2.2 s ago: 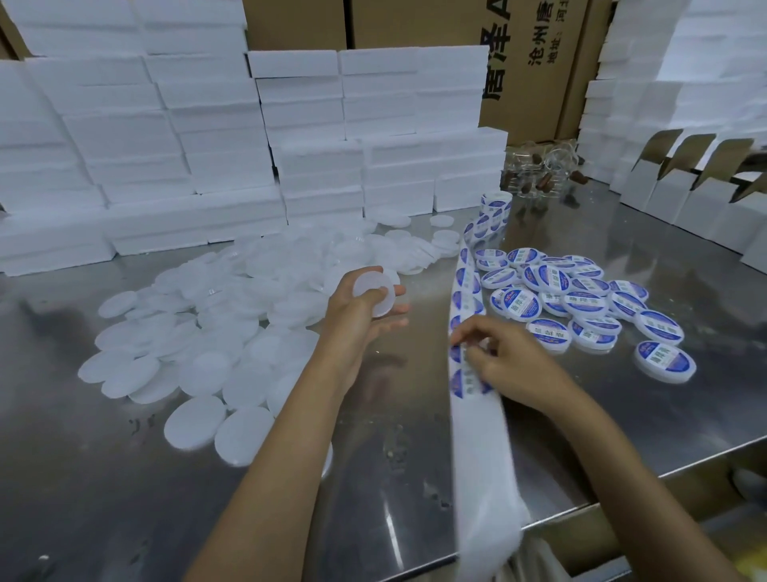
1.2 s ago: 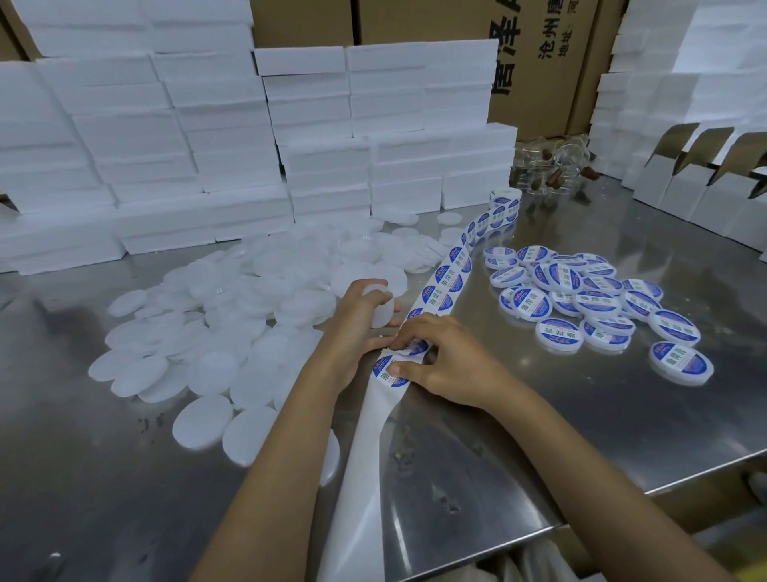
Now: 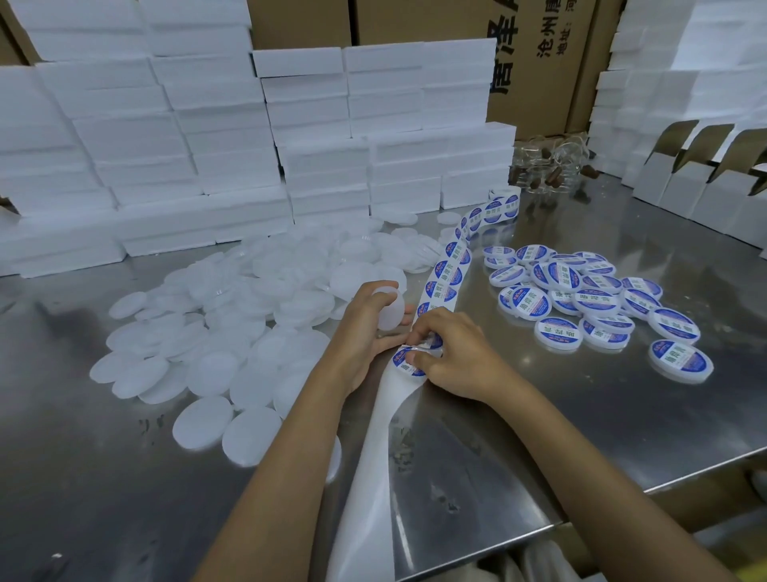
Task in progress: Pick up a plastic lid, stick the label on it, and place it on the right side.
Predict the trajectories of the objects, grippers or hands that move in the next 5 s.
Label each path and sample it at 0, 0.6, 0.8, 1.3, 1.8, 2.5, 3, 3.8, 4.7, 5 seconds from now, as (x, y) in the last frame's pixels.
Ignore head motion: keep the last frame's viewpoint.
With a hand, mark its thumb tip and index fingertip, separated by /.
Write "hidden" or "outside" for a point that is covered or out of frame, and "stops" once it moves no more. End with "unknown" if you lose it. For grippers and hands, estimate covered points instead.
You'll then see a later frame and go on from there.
white plastic lid: (388, 308) (382, 302) (381, 301) (399, 305) (391, 305) (400, 319) (382, 297) (403, 296) (409, 298) (411, 305)
strip of blue labels: (410, 362) (422, 362) (434, 358) (419, 349) (415, 346) (450, 325) (442, 369) stops
round blue label: (410, 361) (424, 353) (440, 333) (426, 329) (420, 320) (461, 301) (425, 292) (405, 292) (409, 298) (411, 304)
left hand: (390, 296)/(399, 286) (393, 316)/(393, 288) (399, 313)/(393, 286) (427, 328)/(414, 281) (421, 315)/(403, 285) (410, 271)/(415, 296) (375, 284)/(393, 278) (393, 281)/(414, 277) (404, 283)/(427, 279) (393, 276)/(432, 285)
right hand: (411, 351)/(412, 344) (405, 358)/(414, 331) (422, 339)/(431, 317) (426, 313)/(436, 327) (429, 320)/(439, 312) (468, 295)/(478, 288) (417, 299)/(436, 279) (395, 299)/(412, 279) (420, 280)/(434, 312) (419, 278)/(435, 322)

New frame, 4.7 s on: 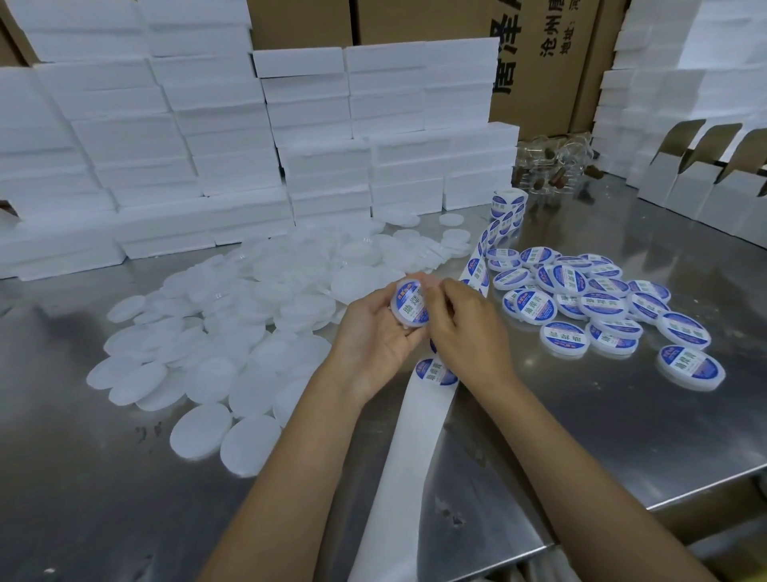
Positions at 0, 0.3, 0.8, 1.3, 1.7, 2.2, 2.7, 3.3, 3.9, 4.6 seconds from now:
white plastic lid: (411, 302) (413, 309) (405, 300) (416, 297) (412, 298) hidden hidden (536, 292) stops
white plastic lid: hidden hidden hidden hidden hidden (392, 283) (392, 283) (370, 287) (374, 298) (388, 310)
round blue label: (411, 302) (413, 309) (405, 300) (416, 297) (412, 298) hidden hidden (536, 292) stops
round blue label: (436, 371) (436, 371) (436, 371) (436, 371) (436, 371) (436, 371) (436, 371) (436, 371) (436, 371) (422, 364)
left hand: (406, 288)/(429, 283) (395, 280)/(435, 290) (394, 276)/(423, 277) (426, 303)/(421, 274) (393, 281)/(412, 273) (373, 299)/(373, 274) (331, 306)/(328, 279) (301, 300)/(304, 276) (377, 292)/(387, 272) (404, 305)/(403, 286)
right hand: (422, 284)/(436, 317) (421, 283)/(438, 328) (411, 294)/(425, 322) (437, 282)/(444, 324) (411, 294)/(431, 337) (527, 290)/(521, 290) (482, 280)/(475, 284) (379, 288)/(376, 291) (457, 311)/(452, 313) (412, 358)/(417, 345)

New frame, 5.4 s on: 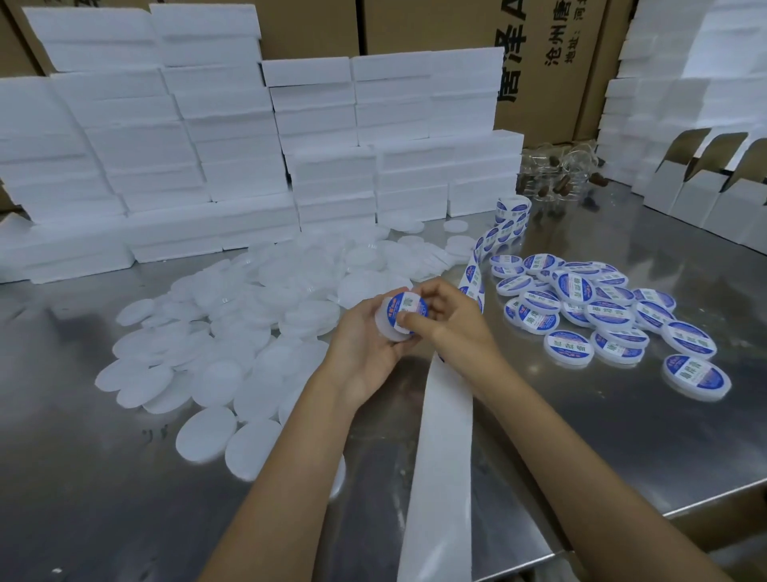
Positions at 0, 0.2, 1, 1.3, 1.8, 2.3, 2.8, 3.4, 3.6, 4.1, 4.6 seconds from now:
white plastic lid: (397, 317) (402, 317) (401, 311) (415, 310) (416, 312) (420, 311) (416, 314) (422, 316) (424, 314) (408, 319) (554, 278)
round blue label: (407, 311) (406, 312) (402, 310) (416, 310) (417, 312) (420, 311) (416, 314) (423, 316) (425, 314) (409, 319) (554, 278)
left hand: (395, 304)/(422, 302) (401, 301)/(426, 297) (401, 300)/(418, 291) (401, 295)/(428, 292) (398, 290)/(438, 294) (394, 284)/(441, 291) (390, 284)/(435, 292) (405, 286)/(457, 298) (430, 303)/(441, 294) (392, 282)/(408, 297) (380, 289)/(386, 283)
right hand: (400, 318)/(407, 301) (398, 318)/(405, 302) (390, 321)/(431, 288) (393, 310)/(447, 311) (422, 295)/(440, 330) (430, 295)/(443, 333) (405, 314)/(439, 344) (415, 309)/(442, 349) (444, 295)/(437, 327) (414, 306)/(439, 350) (552, 291)/(527, 297)

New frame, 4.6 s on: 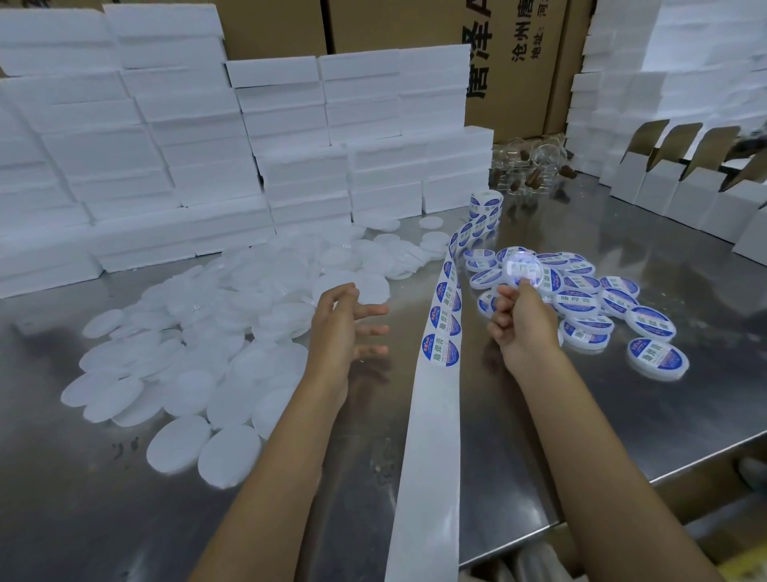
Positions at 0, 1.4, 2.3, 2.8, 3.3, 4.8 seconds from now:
white plastic lid: (521, 270) (541, 310) stops
white plastic lid: (372, 288) (396, 280) (355, 319) (356, 309) (377, 327) (380, 309)
strip of blue labels: (437, 372) (437, 372) (389, 375) (395, 378) (399, 365) (435, 408)
round blue label: (521, 270) (541, 310) stops
round blue label: (440, 350) (440, 350) (404, 355) (399, 353) (405, 330) (384, 307)
left hand: (352, 289)/(358, 283) (334, 297)/(342, 295) (356, 328)/(372, 298) (357, 313)/(371, 285) (374, 324)/(397, 306) (369, 296)/(392, 290)
right hand: (521, 282)/(497, 290) (373, 286)/(380, 265) (401, 353)/(407, 334) (398, 357)/(397, 341) (405, 328)/(410, 320) (367, 313)/(378, 292)

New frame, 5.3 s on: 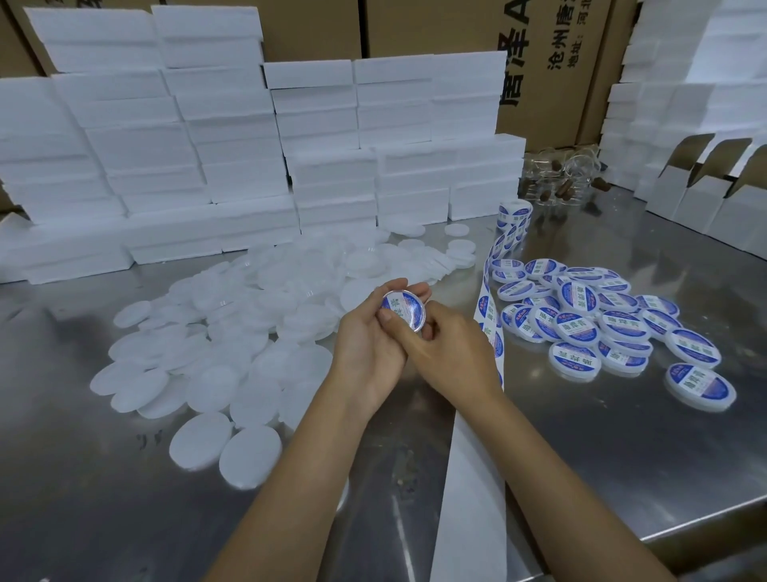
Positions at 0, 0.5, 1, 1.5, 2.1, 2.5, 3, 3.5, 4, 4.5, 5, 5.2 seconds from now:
white plastic lid: (403, 311) (416, 311) (400, 316) (400, 317) (415, 309) (456, 279) (579, 293) (589, 311) stops
white plastic lid: hidden hidden hidden hidden hidden hidden (398, 298) (398, 298) (393, 298) (394, 288) (386, 301) (380, 308)
strip of blue labels: (471, 432) (471, 432) (471, 432) (471, 432) (471, 432) (471, 432) (471, 432) (471, 432) (471, 432) (471, 432) (471, 432) (476, 387)
round blue label: (403, 311) (416, 311) (400, 316) (400, 317) (415, 309) (456, 279) (579, 293) (589, 311) stops
left hand: (393, 292)/(414, 287) (422, 313)/(424, 290) (383, 276)/(388, 300) (399, 282)/(391, 303) (417, 298)/(405, 290) (383, 277)/(386, 275) (380, 295)/(375, 283) (353, 313)/(362, 293) (346, 314)/(361, 298) (386, 299)/(375, 276) (391, 300)/(393, 267) (387, 315)/(390, 282)
right hand: (388, 308)/(424, 340) (436, 287)/(436, 329) (398, 307)/(433, 341) (412, 299)/(427, 341) (429, 290)/(447, 335) (466, 281)/(455, 313) (566, 295)/(539, 295) (515, 292)/(498, 302) (405, 307)/(403, 304) (415, 281)/(412, 294) (492, 296)/(485, 302) (475, 340)/(468, 343)

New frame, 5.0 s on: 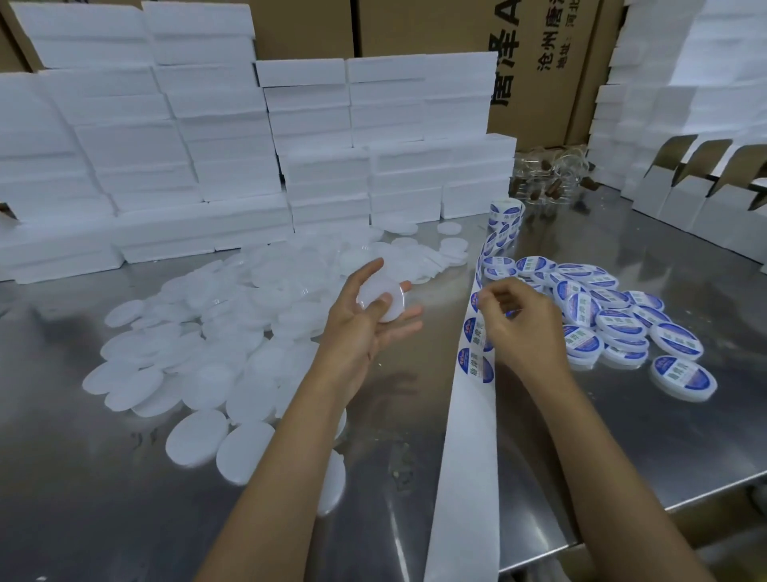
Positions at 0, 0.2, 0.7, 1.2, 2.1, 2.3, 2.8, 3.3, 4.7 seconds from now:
white plastic lid: (381, 298) (375, 305) (388, 313) (397, 321) (397, 318) (400, 317) (400, 314) (407, 318) (406, 315)
strip of blue labels: (475, 378) (468, 377) (424, 379) (419, 382) (451, 395) stops
round blue label: (476, 365) (476, 365) (427, 368) (417, 356) (403, 315) (404, 315) (401, 311) (407, 318) (406, 315)
left hand: (386, 297)/(387, 264) (381, 312)/(385, 280) (396, 326)/(400, 289) (403, 307)/(414, 292) (371, 291)/(407, 296) (373, 290)/(409, 296) (375, 288)/(410, 293) (383, 286)/(420, 294) (405, 292)/(422, 291)
right hand: (485, 293)/(478, 298) (468, 336)/(461, 338) (424, 362)/(427, 349) (418, 344)/(421, 337) (396, 326)/(410, 304) (396, 324)/(411, 303) (396, 322)/(416, 285) (414, 302)/(432, 330) (429, 306)/(416, 307)

